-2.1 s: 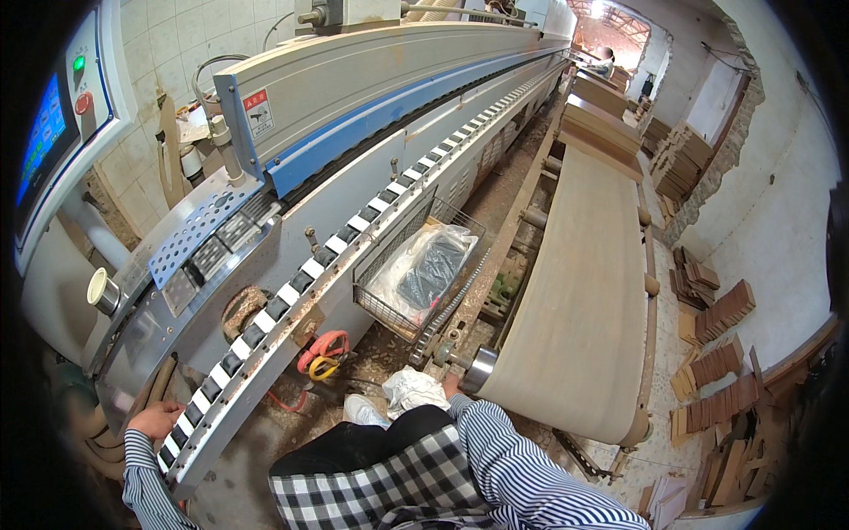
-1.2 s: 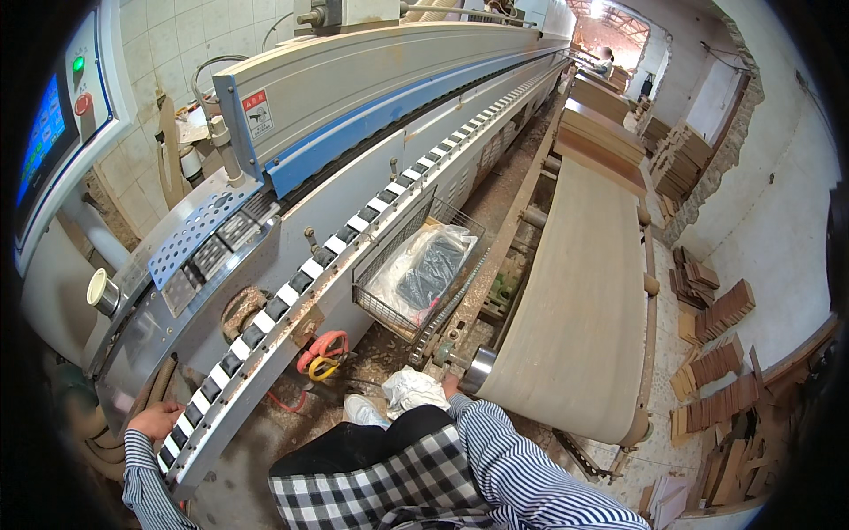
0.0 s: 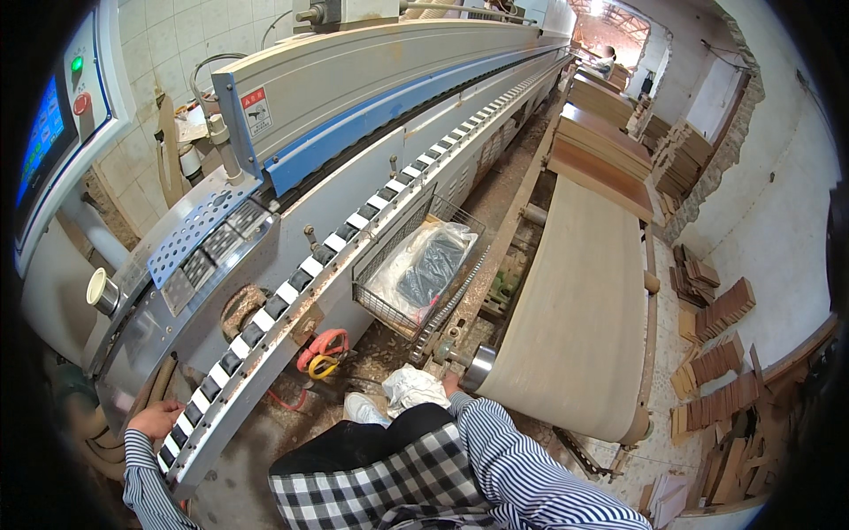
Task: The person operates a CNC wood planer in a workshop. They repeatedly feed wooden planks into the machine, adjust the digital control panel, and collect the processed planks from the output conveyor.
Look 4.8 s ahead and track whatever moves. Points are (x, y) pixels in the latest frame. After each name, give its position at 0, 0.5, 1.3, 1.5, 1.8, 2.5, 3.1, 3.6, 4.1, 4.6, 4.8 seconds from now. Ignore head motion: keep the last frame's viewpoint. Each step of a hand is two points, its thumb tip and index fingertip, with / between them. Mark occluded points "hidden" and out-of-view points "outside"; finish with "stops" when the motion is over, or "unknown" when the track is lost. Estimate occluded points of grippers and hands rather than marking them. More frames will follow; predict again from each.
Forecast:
right hand: (442, 377)/(439, 372) (442, 379)/(441, 375) (443, 377)/(442, 374) (443, 378)/(442, 373) (442, 380)/(443, 373) (441, 377)/(445, 378) (436, 377)/(434, 372) (443, 381)/(443, 373) (438, 374)/(442, 372) (440, 382)/(442, 380) (499, 405)/(496, 395)

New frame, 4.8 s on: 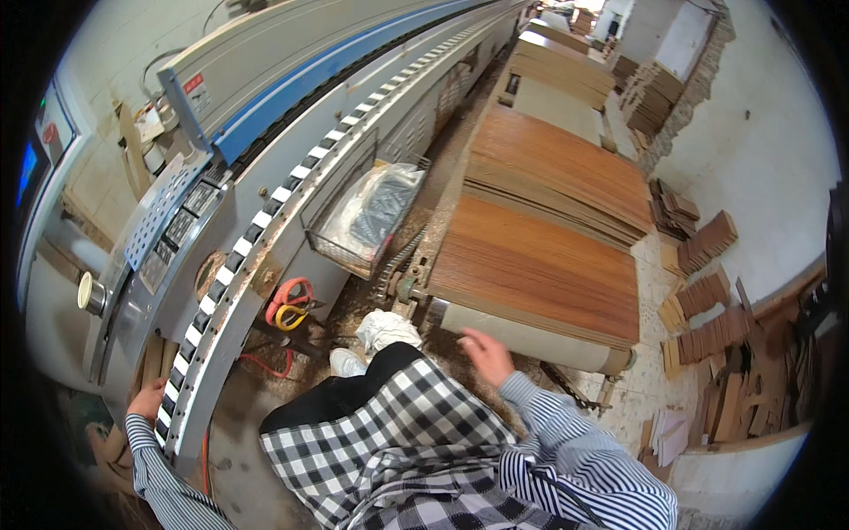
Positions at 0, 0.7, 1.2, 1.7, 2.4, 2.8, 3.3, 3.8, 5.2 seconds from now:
reddish-brown wood-grain panel: (537, 266) (555, 288) (547, 309) (526, 329) outside hidden (211, 457) hidden hidden
reddish-brown wood-grain panel: hidden hidden (554, 331) (554, 331) (554, 331) (554, 331) (554, 331) (538, 271) (519, 291)
left hand: (166, 383)/(173, 385) (131, 379)/(137, 390) (148, 382)/(151, 388) (160, 382)/(162, 387) (156, 389)/(160, 392) stops
right hand: (470, 340)/(467, 331) (608, 348)/(614, 346) (578, 366)/(569, 352) (604, 401)/(590, 369) (328, 468)/(327, 466) (333, 424)/(330, 426) (396, 298)/(393, 318) (629, 330)/(636, 326) (611, 405)/(599, 374)

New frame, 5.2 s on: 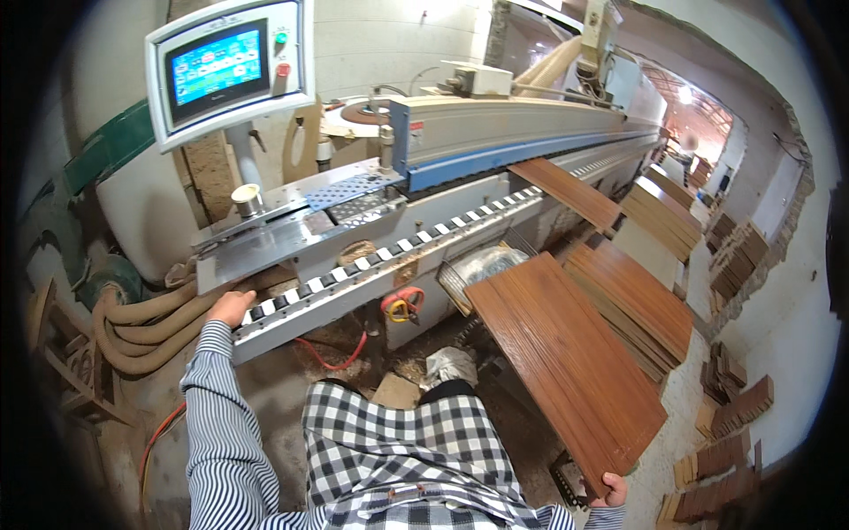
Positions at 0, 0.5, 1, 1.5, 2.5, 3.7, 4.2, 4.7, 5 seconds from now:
reddish-brown wood-grain panel: (568, 358) (381, 304) (326, 284) (351, 273) (557, 173) stops
reddish-brown wood-grain panel: hidden (586, 369) (586, 369) (586, 369) (586, 369) (582, 374) (501, 328) (346, 302) (339, 292)
right hand: (606, 476)/(604, 451) (462, 406)/(448, 385) (375, 397)/(375, 408) (394, 382)/(390, 389) (600, 409)/(608, 406) (601, 469)/(601, 454) (572, 432)/(567, 406) (396, 414)/(387, 421) (362, 407)/(362, 422)

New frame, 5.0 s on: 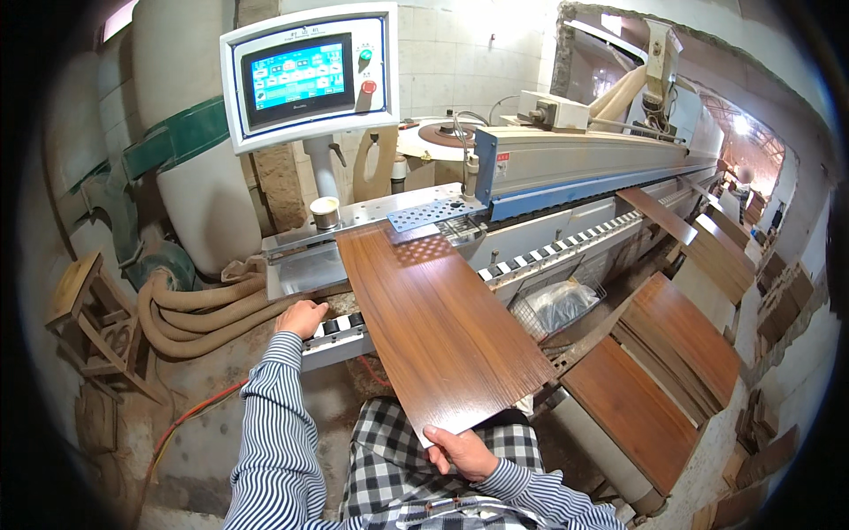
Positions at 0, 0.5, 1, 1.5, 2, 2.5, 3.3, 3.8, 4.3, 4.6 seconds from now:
reddish-brown wood-grain panel: (440, 322) (468, 312) (539, 294) (667, 218) stops
reddish-brown wood-grain panel: (633, 412) (633, 412) (633, 412) (633, 412) (630, 408) (621, 423) (510, 340) (429, 332) (446, 323) (476, 312)
right hand: (428, 429)/(424, 442) (457, 413)/(451, 421) (545, 366)/(531, 386) (648, 464)/(660, 462) (648, 497)/(650, 498) (613, 504)/(616, 491) (572, 450)/(573, 418) (433, 446)/(420, 443) (453, 430)/(442, 430) (494, 407)/(484, 408)

